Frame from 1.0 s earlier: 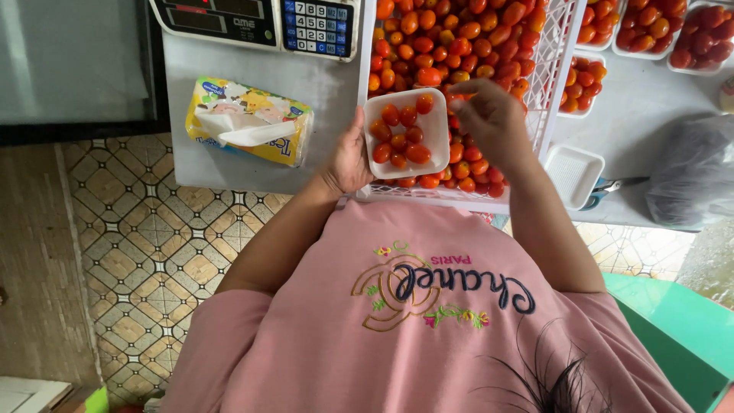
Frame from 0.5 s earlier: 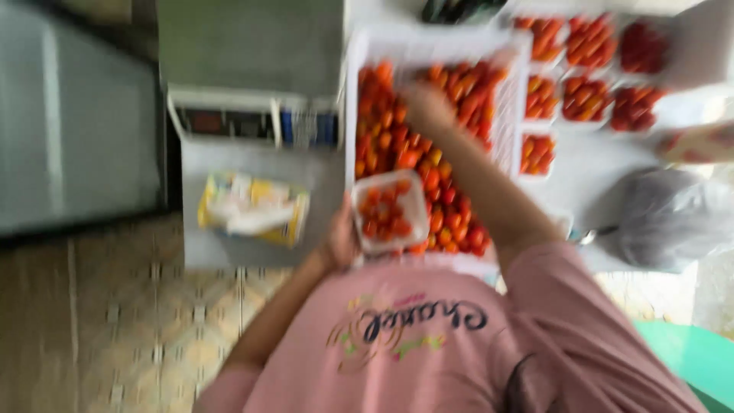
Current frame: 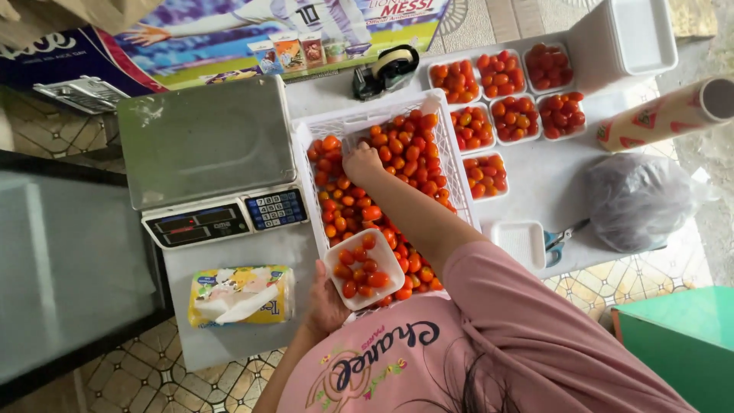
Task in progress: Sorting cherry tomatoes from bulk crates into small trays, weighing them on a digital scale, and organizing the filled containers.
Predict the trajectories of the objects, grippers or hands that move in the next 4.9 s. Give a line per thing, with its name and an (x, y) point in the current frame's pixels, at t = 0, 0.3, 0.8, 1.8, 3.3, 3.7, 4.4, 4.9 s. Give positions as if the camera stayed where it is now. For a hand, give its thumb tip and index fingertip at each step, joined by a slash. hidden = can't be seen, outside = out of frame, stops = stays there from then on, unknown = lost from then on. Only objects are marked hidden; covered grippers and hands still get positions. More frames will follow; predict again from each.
small white tray of cherry tomatoes: (364, 268) (363, 270) (368, 274) (367, 280) stops
red cherry tomato: hidden hidden (412, 179) (431, 212) hidden hidden hidden hidden
orange cherry tomato: hidden hidden hidden hidden hidden hidden (359, 159) (392, 204)
left hand: (314, 259)/(358, 252) (315, 261)/(359, 250) (317, 265)/(364, 255) (321, 275)/(364, 258) (320, 271)/(364, 263) (320, 272)/(365, 260) (323, 266)/(367, 257) (323, 272)/(367, 259)
right hand: (348, 165)/(351, 163) (361, 159)/(350, 151) (422, 186)/(394, 168) (444, 225)/(423, 213) (387, 228)/(382, 211) (383, 152)/(376, 152) (368, 161)/(372, 156) (402, 215)/(397, 195)

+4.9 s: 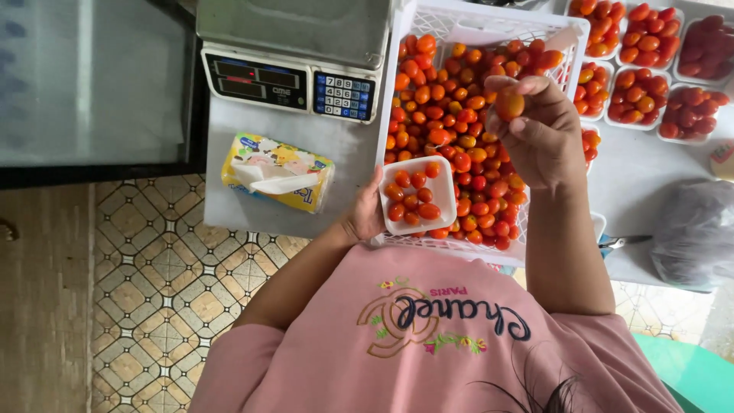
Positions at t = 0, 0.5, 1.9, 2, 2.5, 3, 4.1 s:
orange cherry tomato: (509, 104) (501, 142) (439, 183) stops
red-orange cherry tomato: hidden hidden hidden (476, 54) (486, 129) (502, 154) (511, 179)
left hand: (379, 164)/(424, 171) (374, 158)/(409, 178) (384, 160)/(426, 170) stops
right hand: (511, 123)/(522, 94) (511, 157)/(510, 127) (475, 62)/(473, 47) (470, 63)/(470, 50) (491, 140)/(494, 112) (492, 173)/(507, 138) (524, 186)/(510, 160)

